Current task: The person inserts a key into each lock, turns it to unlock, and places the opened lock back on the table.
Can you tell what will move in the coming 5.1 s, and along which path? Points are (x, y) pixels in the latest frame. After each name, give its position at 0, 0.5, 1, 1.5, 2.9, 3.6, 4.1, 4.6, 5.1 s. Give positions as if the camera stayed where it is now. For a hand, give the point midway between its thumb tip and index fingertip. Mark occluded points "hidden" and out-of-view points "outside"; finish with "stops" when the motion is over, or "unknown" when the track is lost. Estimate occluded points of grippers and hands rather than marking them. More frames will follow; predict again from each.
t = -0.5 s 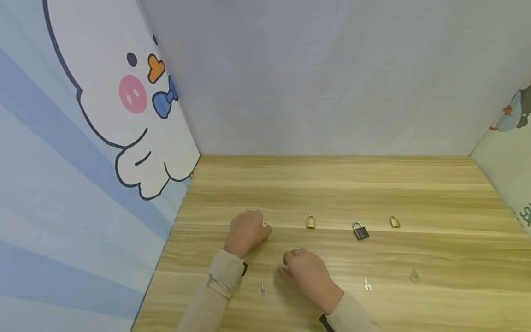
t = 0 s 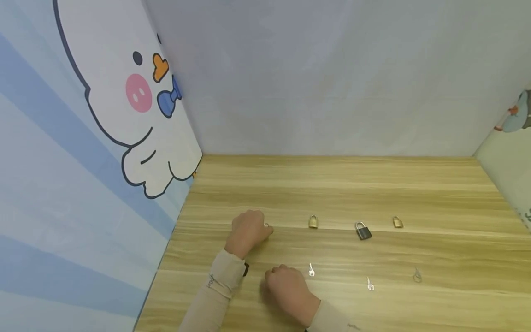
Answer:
small silver key: hidden hidden hidden (270, 263) (271, 235) (271, 237) hidden hidden hidden
right hand: (269, 279) (270, 280) (266, 282) (268, 261) (268, 233) (267, 234) (266, 232) (273, 232) (286, 225)

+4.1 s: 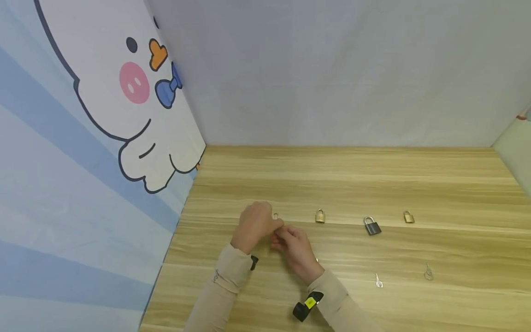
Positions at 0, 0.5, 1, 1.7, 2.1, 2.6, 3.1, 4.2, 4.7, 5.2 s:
small brass padlock: (275, 218) (276, 219) (279, 224) (283, 224) (282, 226) (281, 225) (278, 227) (270, 227) hidden hidden
left hand: (270, 219) (267, 220) (274, 223) (278, 224) (278, 225) (277, 223) (272, 225) (263, 227) (269, 220) (300, 215)
right hand: (271, 227) (277, 227) (292, 220) (287, 220) (286, 224) (286, 226) (291, 225) (310, 223) (323, 221) (333, 225)

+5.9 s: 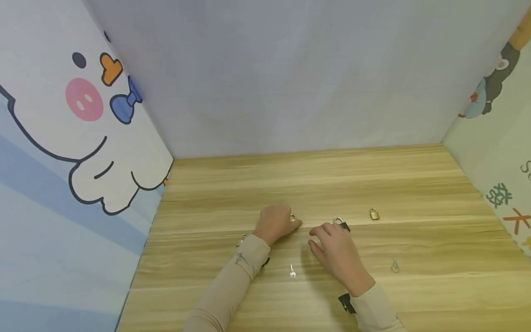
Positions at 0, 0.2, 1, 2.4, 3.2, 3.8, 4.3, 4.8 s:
medium brass padlock: (293, 219) (292, 218) (287, 214) (281, 215) stops
silver key: (292, 272) (292, 272) (291, 269) (290, 248) (288, 234) (288, 233) (285, 233) (283, 233)
left hand: (288, 220) (288, 219) (282, 215) (277, 216) (277, 218) stops
right hand: (304, 234) (303, 235) (290, 266) (286, 247) (285, 231) stops

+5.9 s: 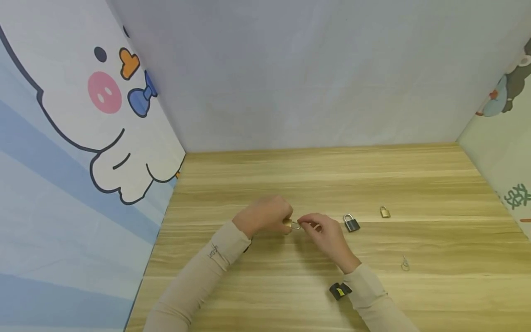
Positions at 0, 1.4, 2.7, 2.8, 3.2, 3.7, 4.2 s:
medium brass padlock: (290, 222) (290, 221) (286, 225) (286, 225) (286, 224) (284, 227) (283, 230)
left hand: (280, 222) (280, 220) (278, 224) (278, 223) (282, 223) (311, 216) (341, 216)
right hand: (295, 220) (301, 226) (310, 227) (311, 228) (330, 231) (349, 236) (360, 243)

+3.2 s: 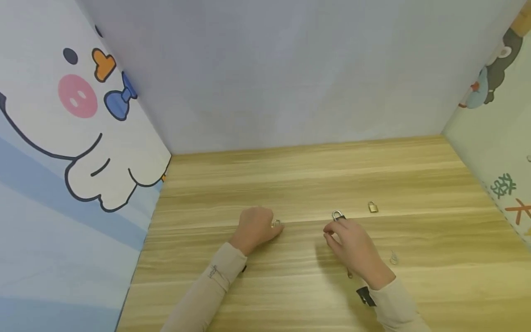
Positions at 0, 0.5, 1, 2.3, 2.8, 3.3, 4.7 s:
long silver key: (349, 274) (349, 274) (349, 274) (351, 272) (350, 270) (340, 258) (334, 230)
left hand: (271, 223) (300, 215) (331, 213) (334, 215) (331, 216) (327, 215) (323, 217)
right hand: (319, 230) (338, 234) (349, 240) (346, 269) (345, 270) (335, 255) (328, 226)

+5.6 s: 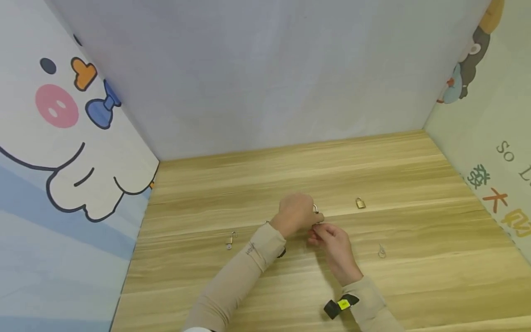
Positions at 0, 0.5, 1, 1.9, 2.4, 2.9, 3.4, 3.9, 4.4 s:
black padlock: (316, 215) (314, 213) (312, 213) (307, 220) stops
left hand: (306, 215) (305, 214) (303, 216) (299, 221) stops
right hand: (307, 225) (304, 223) (310, 225) (314, 224) (314, 228) (318, 227) (320, 229) (328, 231) (334, 232)

